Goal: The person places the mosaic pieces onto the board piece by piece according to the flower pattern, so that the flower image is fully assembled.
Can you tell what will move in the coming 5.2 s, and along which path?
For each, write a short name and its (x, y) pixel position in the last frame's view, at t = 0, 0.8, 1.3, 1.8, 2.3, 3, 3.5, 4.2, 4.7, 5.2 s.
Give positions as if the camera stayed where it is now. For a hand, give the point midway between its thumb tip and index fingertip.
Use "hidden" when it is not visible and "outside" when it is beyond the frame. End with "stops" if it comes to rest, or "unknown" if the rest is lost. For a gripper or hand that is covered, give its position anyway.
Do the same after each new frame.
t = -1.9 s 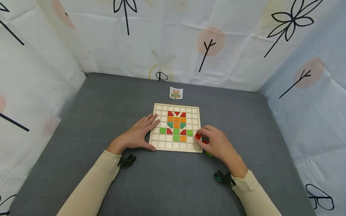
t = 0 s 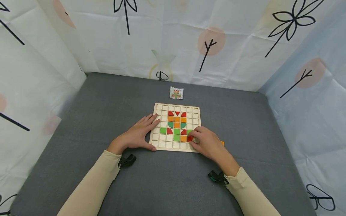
orange square tile: (222, 143) (222, 143) (222, 143) (222, 143) (222, 143) (222, 143) (222, 143) (221, 143) (221, 142) (217, 138)
right hand: (189, 142) (189, 141) (190, 140) (200, 134) (210, 133) (214, 135) (218, 138) (219, 145) (219, 144) (215, 140)

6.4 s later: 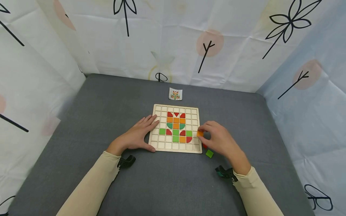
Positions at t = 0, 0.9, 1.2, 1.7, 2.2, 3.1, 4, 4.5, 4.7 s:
orange square tile: (200, 134) (190, 134) (186, 134) (181, 135) (176, 135) (170, 137) stops
right hand: (198, 136) (189, 136) (184, 137) (178, 138) (172, 137) (166, 140) stops

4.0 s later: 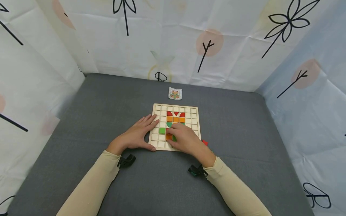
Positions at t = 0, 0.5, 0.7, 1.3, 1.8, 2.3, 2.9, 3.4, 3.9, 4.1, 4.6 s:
right hand: (166, 139) (166, 139) (166, 138) (180, 134) (194, 131) (201, 131) (207, 135) (207, 140) (206, 144) stops

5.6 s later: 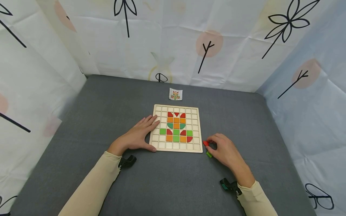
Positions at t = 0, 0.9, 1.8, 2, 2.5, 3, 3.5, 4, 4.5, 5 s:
red quarter-circle tile: (206, 143) (206, 139) (195, 134) (192, 134) (186, 133) (179, 133) (172, 134) (167, 135) (164, 135) (163, 136)
right hand: (207, 146) (206, 142) (195, 137) (192, 137) (186, 137) (178, 136) (173, 137) (167, 137) (163, 137) (163, 139)

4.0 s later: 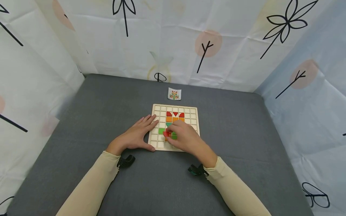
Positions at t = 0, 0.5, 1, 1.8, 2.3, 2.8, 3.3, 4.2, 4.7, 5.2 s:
right hand: (166, 137) (162, 137) (162, 138) (161, 139) (161, 139) (163, 138) (177, 136) (206, 137) (213, 141) (217, 145)

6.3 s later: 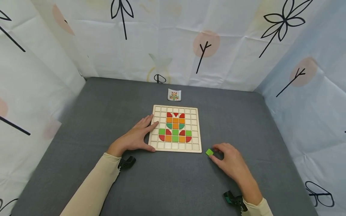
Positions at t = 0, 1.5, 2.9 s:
green square tile: (210, 152) (199, 142) (176, 144)
right hand: (211, 154) (199, 145) (175, 147)

